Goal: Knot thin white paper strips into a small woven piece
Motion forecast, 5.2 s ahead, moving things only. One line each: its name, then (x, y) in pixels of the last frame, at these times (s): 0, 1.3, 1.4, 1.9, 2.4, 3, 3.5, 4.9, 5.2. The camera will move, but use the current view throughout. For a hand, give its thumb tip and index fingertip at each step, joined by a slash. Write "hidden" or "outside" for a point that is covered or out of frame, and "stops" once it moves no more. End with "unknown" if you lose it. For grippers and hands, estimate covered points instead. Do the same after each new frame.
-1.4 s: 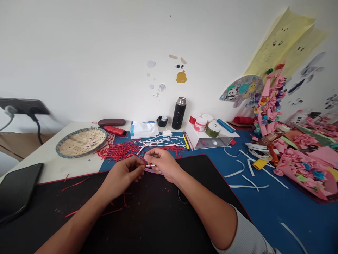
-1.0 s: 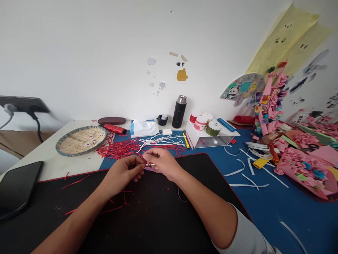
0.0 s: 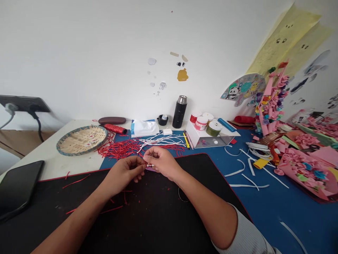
left hand: (151, 165)/(145, 170) (149, 166)/(145, 171) (149, 166)/(144, 171) (148, 165)/(144, 170) (149, 165)/(145, 170) (150, 164)/(149, 164) (149, 160)/(146, 167) (148, 159)/(144, 167) (149, 160)/(144, 168)

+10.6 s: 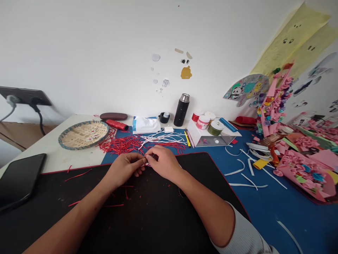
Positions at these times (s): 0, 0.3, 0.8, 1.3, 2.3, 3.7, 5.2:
small red and white knotted strip piece: (147, 163) (147, 163) (146, 163) (142, 160) (138, 160) (145, 158) (144, 153)
left hand: (150, 161)/(146, 167) (150, 161)/(146, 167) (150, 161)/(146, 167) (145, 157)/(142, 161) (136, 145)/(133, 149) (144, 158)/(146, 156) (147, 158)/(144, 155)
right hand: (148, 156)/(146, 159) (148, 157)/(146, 158) (148, 157)/(146, 158) (146, 157)/(144, 159) (144, 163)/(141, 166) (145, 154)/(146, 159) (143, 157)/(145, 158)

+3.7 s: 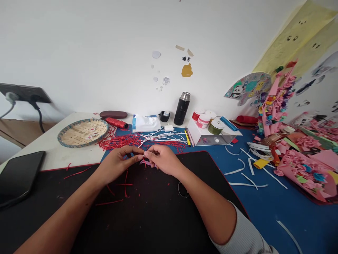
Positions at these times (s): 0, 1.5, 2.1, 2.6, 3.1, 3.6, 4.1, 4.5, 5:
left hand: (144, 156)/(145, 154) (146, 156)/(144, 153) (145, 155)/(142, 153) (146, 153)/(144, 155) (144, 150)/(141, 156) (141, 150)/(138, 155) (142, 149)/(141, 156) (144, 150)/(142, 156) (146, 155)/(146, 155)

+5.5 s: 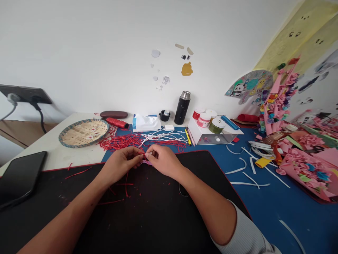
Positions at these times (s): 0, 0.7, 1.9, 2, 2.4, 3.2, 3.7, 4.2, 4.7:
right hand: (147, 155)/(147, 157) (147, 157)/(147, 159) (146, 155)/(145, 157) (146, 155)/(145, 156) (143, 154)/(144, 157) (144, 150)/(145, 153) (144, 149)/(148, 154) (143, 150)/(148, 155) (145, 147)/(149, 151)

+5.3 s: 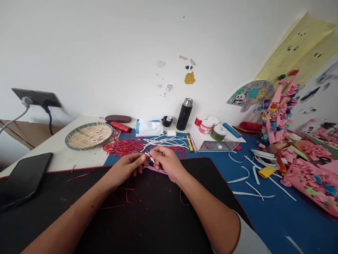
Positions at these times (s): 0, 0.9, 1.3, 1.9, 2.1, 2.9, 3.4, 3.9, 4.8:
small red and white knotted strip piece: (150, 157) (144, 160) (145, 157) (148, 160) (148, 161) (147, 162) (144, 160) (144, 163) (145, 164)
left hand: (148, 156)/(148, 166) (145, 155)/(140, 162) (144, 152)/(143, 158) (148, 160)/(146, 156) (149, 159)/(147, 156) (149, 161)/(147, 155) (148, 159)/(146, 154) (150, 162)/(149, 158) (150, 163)/(149, 159)
right hand: (149, 150)/(151, 155) (146, 154)/(150, 159) (148, 152)/(150, 156) (148, 153)/(149, 157) (146, 154)/(148, 158) (146, 154)/(147, 159) stops

